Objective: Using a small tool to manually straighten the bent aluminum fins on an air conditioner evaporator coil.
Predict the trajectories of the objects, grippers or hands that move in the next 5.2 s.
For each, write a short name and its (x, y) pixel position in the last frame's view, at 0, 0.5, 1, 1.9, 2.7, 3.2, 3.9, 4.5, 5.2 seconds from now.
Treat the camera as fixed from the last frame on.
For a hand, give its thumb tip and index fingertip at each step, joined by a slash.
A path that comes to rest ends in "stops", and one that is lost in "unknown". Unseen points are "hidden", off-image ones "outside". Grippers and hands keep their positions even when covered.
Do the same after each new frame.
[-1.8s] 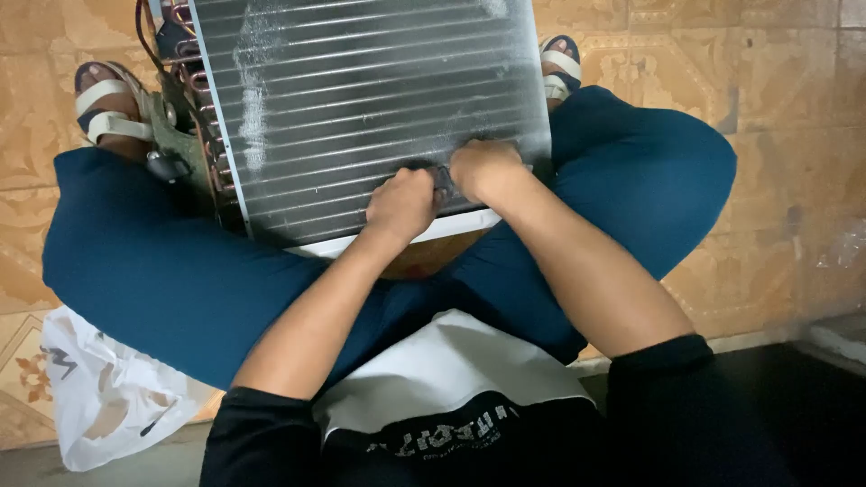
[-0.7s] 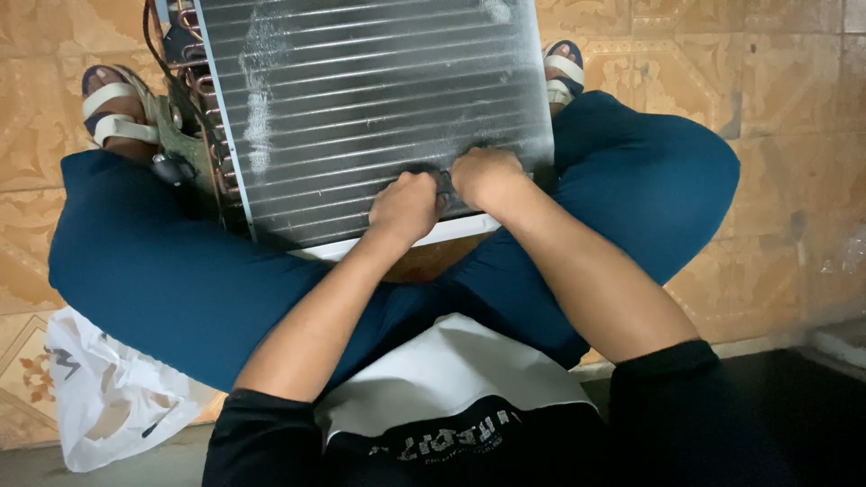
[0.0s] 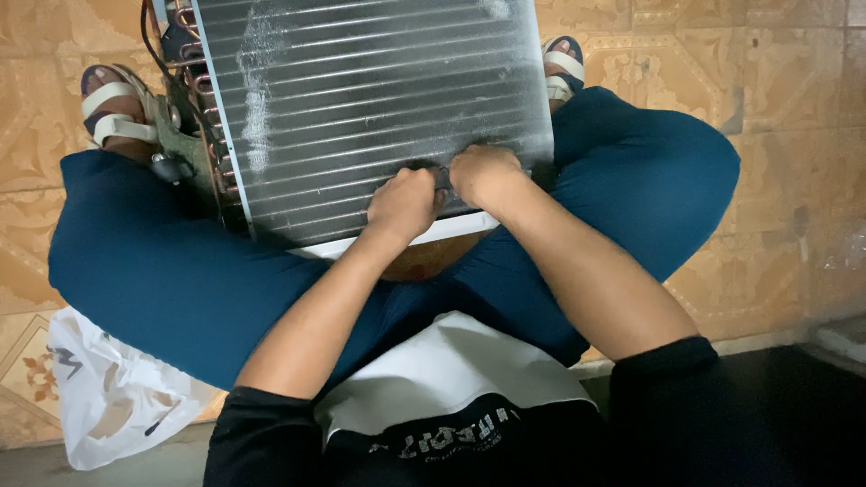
flat gray metal scraper: (440, 180) (438, 179) (441, 181) (444, 184) (434, 172) (422, 175) (421, 178) (412, 168) (382, 162)
left hand: (434, 197)/(431, 199) (435, 195)/(430, 198) (430, 197)/(428, 201) (431, 201)/(432, 198) (434, 187)/(432, 177) (414, 191)/(411, 186) (410, 195)/(405, 195) (392, 184)/(405, 164) (385, 197)/(360, 151)
right hand: (470, 185)/(477, 185) (476, 185)/(476, 188) (479, 184)/(478, 189) (474, 180)/(475, 188) (473, 177)/(473, 185) (477, 180)/(475, 188) (468, 170)/(472, 182) (469, 173)/(473, 177) (480, 169)/(474, 158)

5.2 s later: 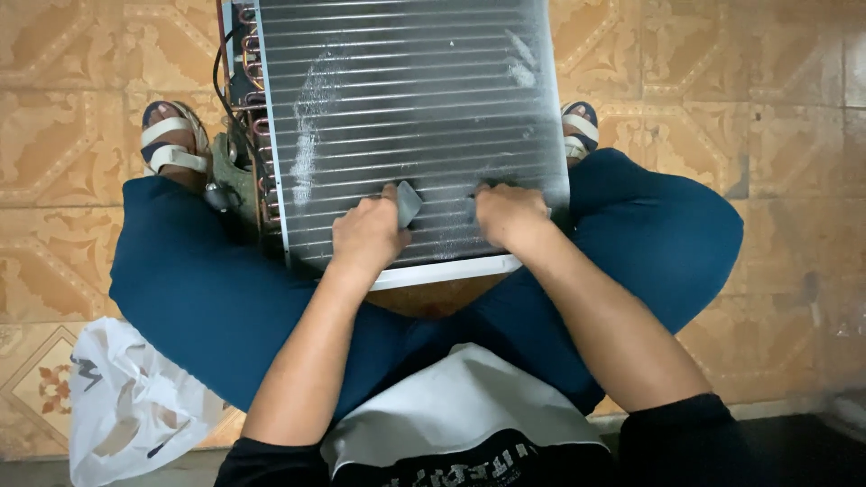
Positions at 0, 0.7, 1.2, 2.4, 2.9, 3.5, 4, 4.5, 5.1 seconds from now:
flat gray metal scraper: (406, 204) (410, 220) (425, 202) (437, 195) (441, 191) (428, 187) (436, 190) stops
small thin metal blade: (472, 207) (482, 186) (486, 173) (459, 184) (458, 185) (468, 188) (463, 187) stops
left hand: (407, 237)/(387, 193) (395, 247)/(402, 203) (415, 225)/(411, 203) (435, 206)/(425, 198) (440, 206)/(432, 199) (424, 200)/(414, 191) (432, 203)/(419, 191) (439, 203)/(425, 193) (439, 205)/(424, 193)
right hand: (498, 214)/(491, 204) (500, 204)/(487, 185) (491, 200)/(506, 199) (462, 191)/(480, 195) (468, 193)/(477, 204) (491, 186)/(491, 194) (481, 190)/(485, 200) stops

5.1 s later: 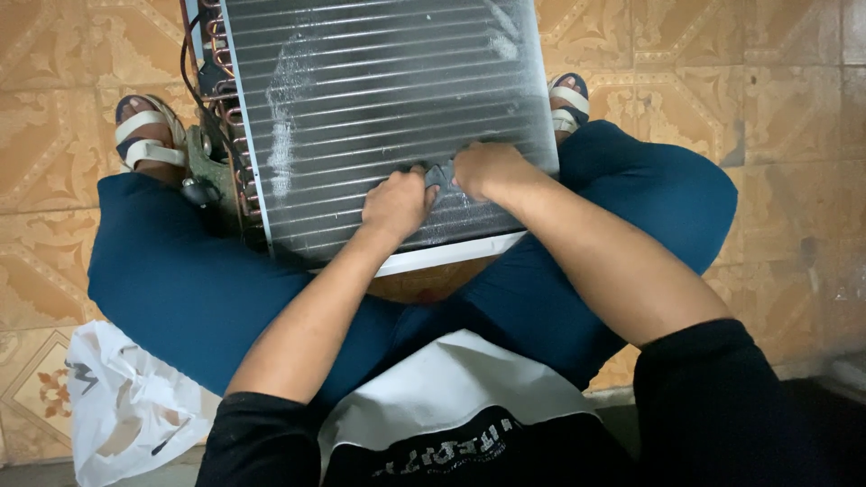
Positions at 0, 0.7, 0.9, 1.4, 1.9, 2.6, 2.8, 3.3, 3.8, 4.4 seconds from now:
flat gray metal scraper: (433, 179) (434, 180) (435, 179) (435, 178) (429, 179) (129, 111) (387, 149) (413, 194) (419, 193) (426, 191)
small thin metal blade: (452, 172) (450, 172) (450, 173) hidden hidden hidden (464, 158) (457, 169) (451, 174) (445, 180)
left hand: (432, 192)/(417, 182) (431, 195)/(419, 187) (432, 194)/(421, 184) (434, 193)/(423, 188) (431, 194)/(415, 186) (134, 109)/(73, 80) (341, 206)/(372, 144) (403, 197)/(403, 189) (248, 68)/(274, 96) (417, 193)/(412, 190)
right hand: (467, 176)/(473, 186) (472, 180)/(473, 192) (475, 186)/(473, 195) (469, 183)/(472, 195) (481, 161)/(485, 170) (483, 164)/(485, 163) (485, 162)/(488, 170) (470, 174)/(481, 181) (469, 174)/(478, 178) (454, 187)/(458, 173)

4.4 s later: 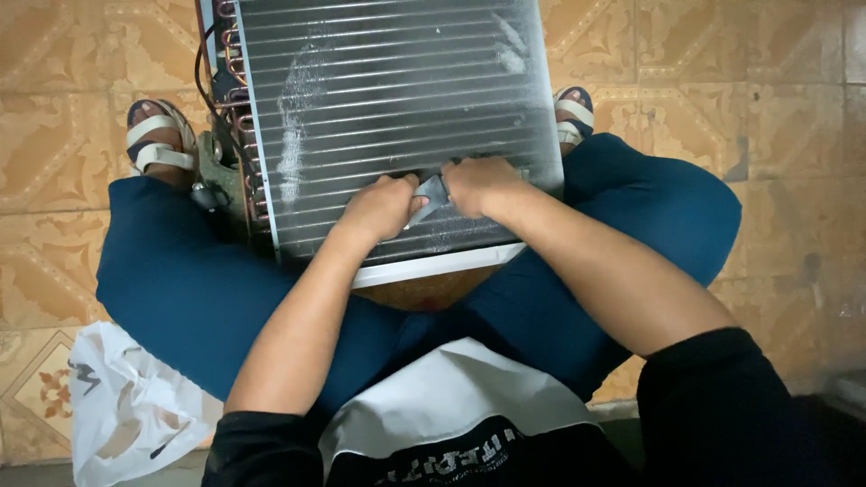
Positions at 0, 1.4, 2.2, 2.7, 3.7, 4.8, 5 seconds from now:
left hand: (419, 201)/(414, 197) (427, 211)/(421, 209) (428, 217)/(422, 216) (423, 201)/(418, 194) (425, 199)/(423, 185) (423, 222)/(417, 199) (433, 210)/(419, 186)
right hand: (456, 195)/(460, 181) (458, 200)/(461, 194) (457, 201)/(461, 200) (464, 193)/(466, 186) (467, 175)/(470, 173) (466, 207)/(465, 198) (468, 209)/(467, 198)

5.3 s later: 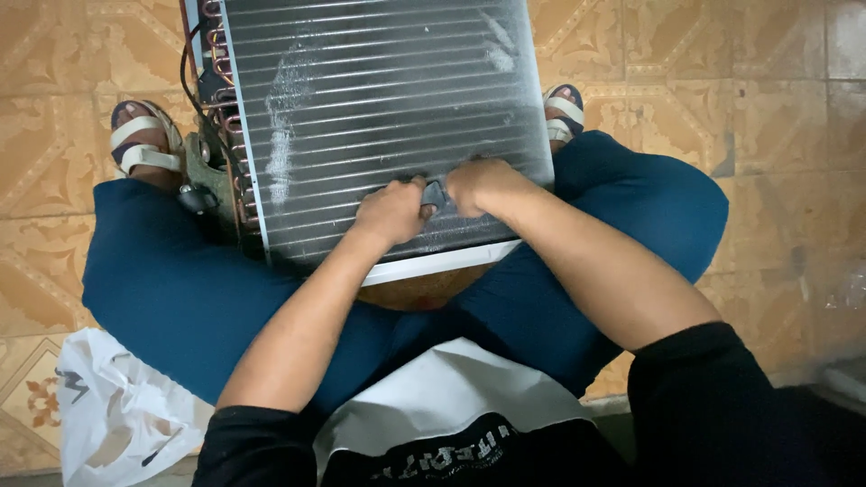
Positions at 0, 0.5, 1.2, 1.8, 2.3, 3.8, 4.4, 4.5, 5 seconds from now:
left hand: (427, 211)/(418, 191) (435, 212)/(426, 192) (444, 214)/(435, 196) (442, 215)/(434, 213) (431, 196)/(421, 182) (436, 203)/(426, 200) (439, 201)/(426, 193) (437, 199)/(425, 189) (427, 201)/(415, 193)
right hand: (475, 208)/(474, 209) (475, 199)/(477, 197) (472, 201)/(473, 201) (466, 204)/(473, 205) (481, 187)/(481, 195) (477, 196)/(474, 201) (473, 190)/(473, 198) (476, 187)/(477, 193) (479, 181)/(483, 196)

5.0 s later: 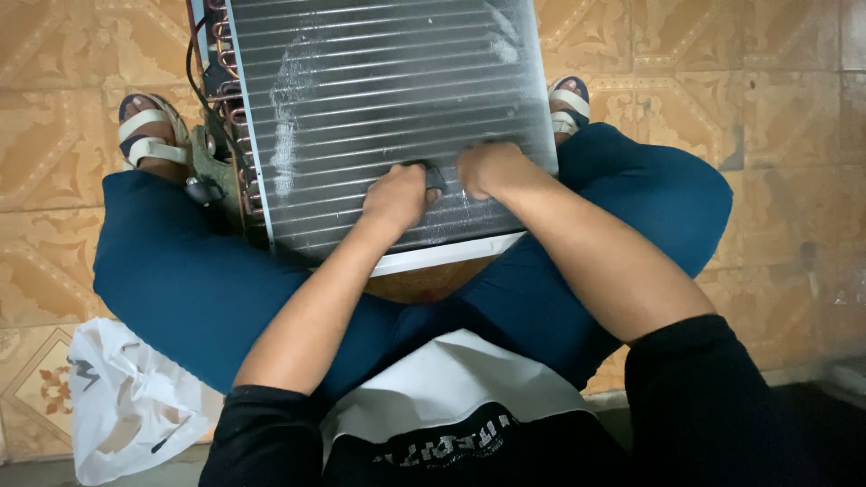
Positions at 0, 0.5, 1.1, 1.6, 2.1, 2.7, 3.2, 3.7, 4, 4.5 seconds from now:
right hand: (481, 177)/(484, 192) (485, 179)/(486, 190) (463, 190)/(472, 186) (458, 195)/(463, 189) (466, 184)/(471, 177) (469, 177)/(466, 168) (469, 173)/(467, 169) (465, 168)/(464, 168) (463, 168)/(464, 170) (465, 174)/(466, 177)

